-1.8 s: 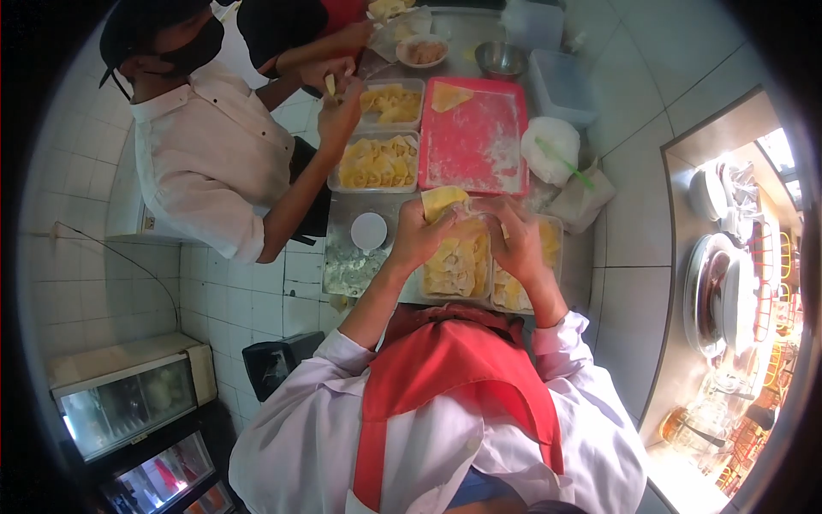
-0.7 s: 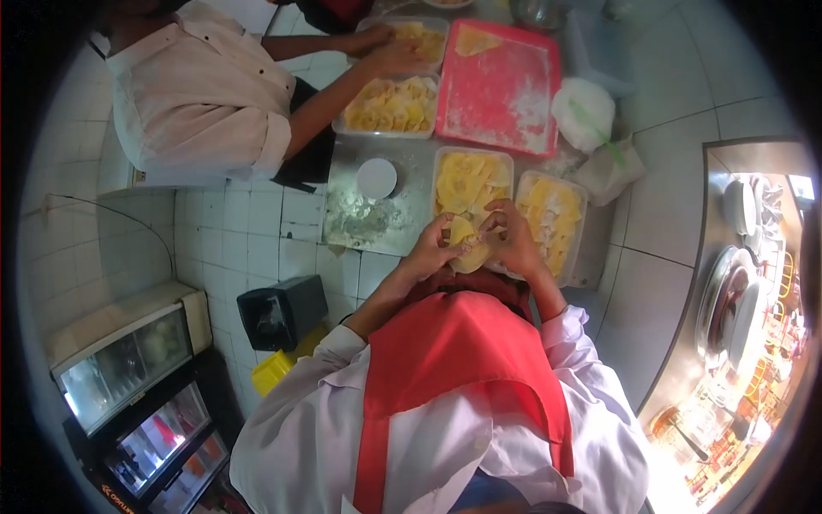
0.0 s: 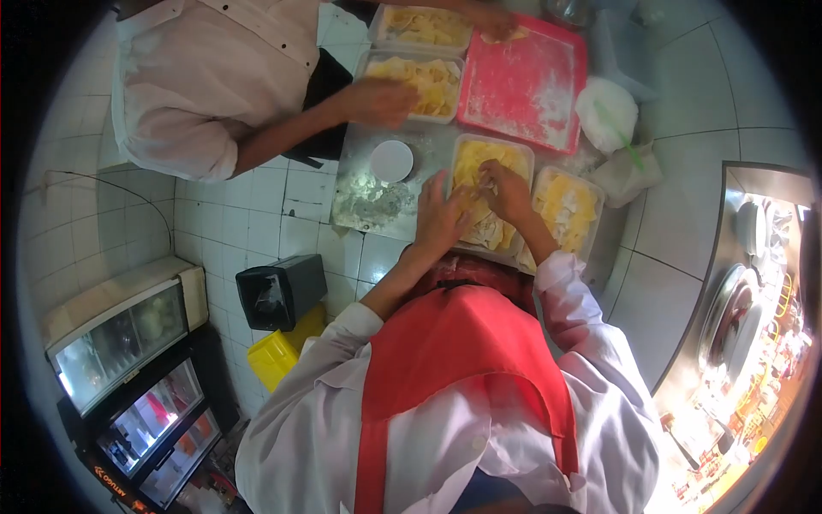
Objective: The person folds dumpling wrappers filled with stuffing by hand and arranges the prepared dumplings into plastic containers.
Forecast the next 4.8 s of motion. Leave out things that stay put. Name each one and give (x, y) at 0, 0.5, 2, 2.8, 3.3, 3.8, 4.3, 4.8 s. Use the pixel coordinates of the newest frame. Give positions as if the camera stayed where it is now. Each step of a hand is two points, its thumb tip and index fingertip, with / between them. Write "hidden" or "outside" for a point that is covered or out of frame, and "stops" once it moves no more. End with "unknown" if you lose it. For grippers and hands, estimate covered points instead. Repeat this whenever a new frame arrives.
left hand: (468, 207)/(459, 181) (463, 215)/(449, 176) (451, 195)/(451, 179) (450, 193)/(449, 183) (450, 194)/(449, 184) (453, 191)/(450, 193) (446, 190)/(442, 191) (452, 190)/(448, 195)
right hand: (486, 185)/(483, 166) (516, 191)/(523, 171) (599, 210)/(601, 203) stops

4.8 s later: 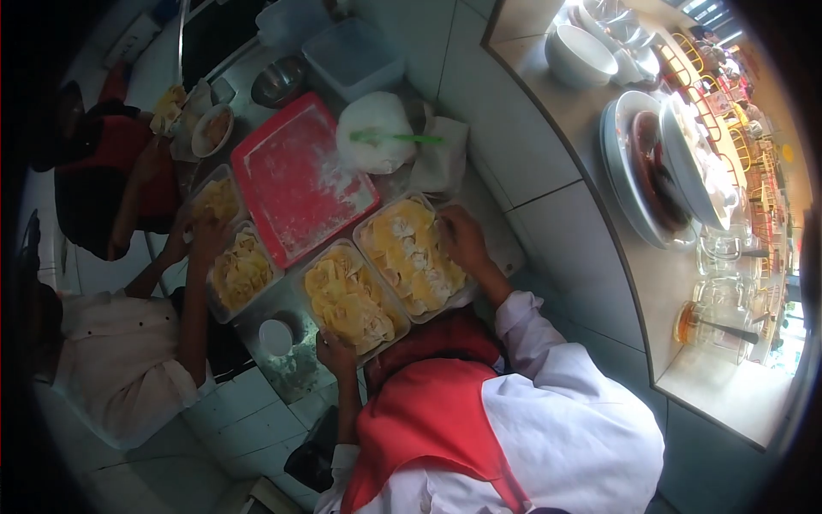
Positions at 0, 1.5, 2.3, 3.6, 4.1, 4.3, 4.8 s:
left hand: (324, 325)/(331, 324) (326, 326)/(314, 326) (331, 323)/(321, 326) stops
right hand: (442, 221)/(442, 211) (435, 228)/(443, 192) (441, 222)/(442, 203) (433, 226)/(436, 217) stops

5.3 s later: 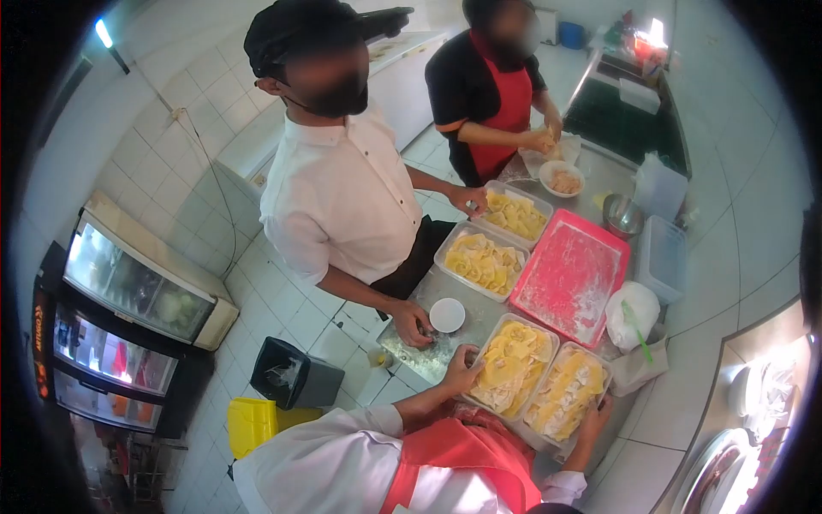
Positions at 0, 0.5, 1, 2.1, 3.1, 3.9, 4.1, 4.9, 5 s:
yellow dumpling: hidden hidden (578, 262) hidden (541, 330) (538, 362) (539, 347) (542, 337) (539, 334)
left hand: (484, 360)/(478, 349) (484, 359)/(479, 354) (482, 358)/(477, 350) (449, 344)/(450, 335) (532, 318)/(539, 299) (543, 343)/(551, 341) (553, 347)/(553, 343) (549, 342)/(552, 334) (548, 340)/(549, 333)
right hand: (592, 396)/(598, 390) (593, 396)/(600, 389) (589, 385)/(602, 380) (521, 289)/(525, 276) (564, 309)/(588, 281) (555, 360)/(575, 329) (554, 359)/(570, 333) (556, 357)/(569, 335) (561, 356)/(569, 340)

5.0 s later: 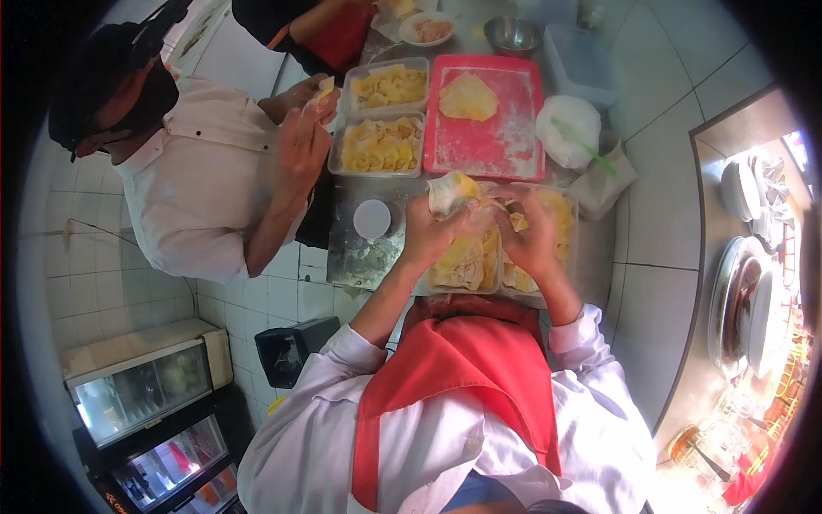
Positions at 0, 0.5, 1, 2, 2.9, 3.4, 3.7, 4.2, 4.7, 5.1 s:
yellow dumpling: (460, 197) (463, 208) (465, 257) (433, 259) hidden hidden hidden hidden hidden hidden
yellow dumpling: hidden hidden hidden hidden (396, 240) (371, 268) (388, 254) (430, 246) (424, 213) (424, 210)
left hand: (472, 199)/(471, 190) (467, 212)/(463, 210) (466, 254)/(466, 241) (443, 262)/(428, 247) (392, 238)/(381, 228) (367, 268)/(357, 249) (374, 237)/(374, 222) (402, 221)/(420, 213) (430, 214)/(432, 206) (435, 212)/(440, 206)
right hand: (498, 209)/(497, 189) (492, 217)/(487, 179) (481, 236)/(481, 197) (461, 154)/(457, 138) (395, 220)/(399, 201) (397, 218)/(379, 207) (394, 239)/(378, 208) (434, 234)/(427, 201) (445, 229)/(432, 200) (443, 223)/(436, 175)

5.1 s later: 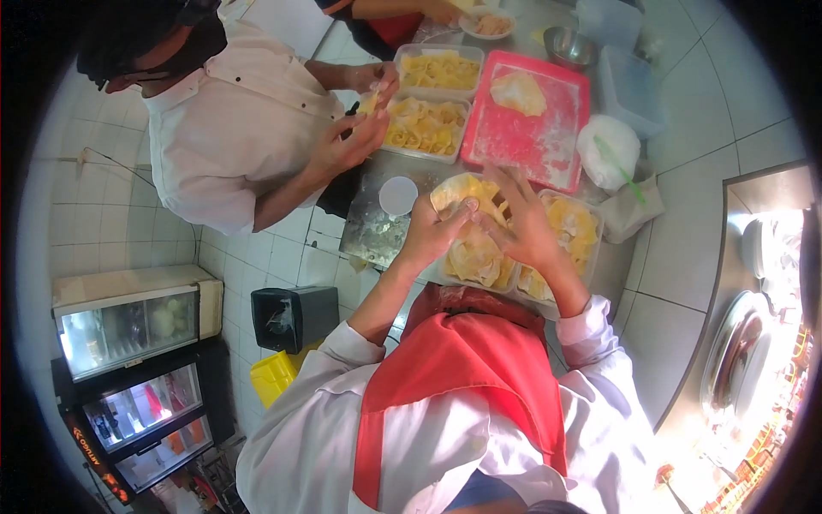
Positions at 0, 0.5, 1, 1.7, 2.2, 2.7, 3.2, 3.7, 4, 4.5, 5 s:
yellow dumpling: (465, 195) (467, 203) (480, 209) (462, 266) (465, 261) (470, 262) hidden hidden hidden hidden hidden
yellow dumpling: hidden hidden hidden hidden hidden hidden hidden (504, 82) (435, 178) (361, 246) (389, 233)
left hand: (475, 200)/(480, 195) (472, 199)/(472, 197) (480, 216)/(481, 202) (453, 266)/(442, 254) (473, 265)/(453, 244) (467, 276)/(460, 267) (464, 251)/(458, 246) (455, 222)/(451, 216) (446, 190)/(441, 175) (360, 253)/(350, 235) (374, 224)/(392, 208)
right hand: (481, 213)/(485, 163) (505, 208)/(492, 191) (499, 205)/(511, 168) (476, 251)/(482, 236) (474, 247)/(478, 233) (476, 247)/(477, 231) (504, 122)/(504, 107) (510, 85)/(518, 69) (445, 174)/(452, 154) (398, 207)/(402, 193) (403, 226)/(404, 176)

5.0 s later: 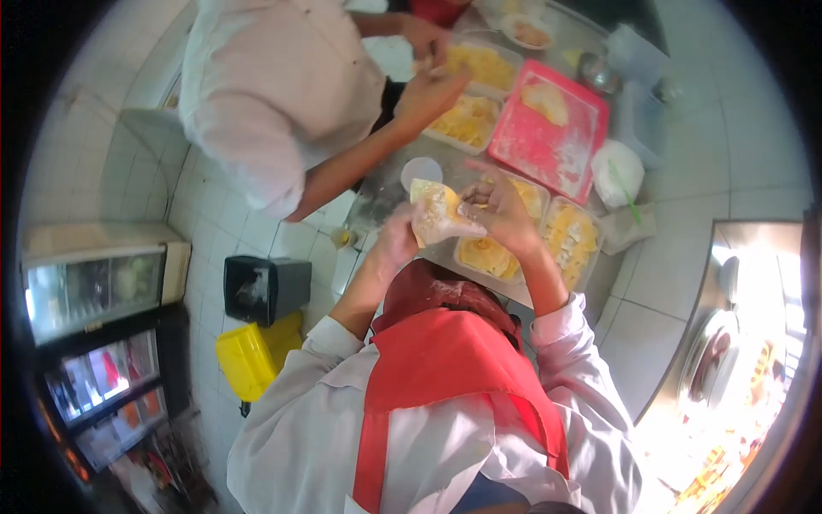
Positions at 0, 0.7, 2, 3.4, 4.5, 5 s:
yellow dumpling: (438, 212) (551, 220) (523, 225) (519, 235) (492, 206) hidden
left hand: (425, 200)/(439, 188) (557, 218)/(559, 214) (528, 219)/(529, 220) (517, 217)/(519, 212) (498, 200)/(496, 192) (445, 190)/(445, 198)
right hand: (460, 207)/(464, 160) (567, 234)/(576, 203) (559, 234)/(561, 219) (539, 223)/(549, 212) (518, 186)/(518, 172) (455, 171)/(456, 160)

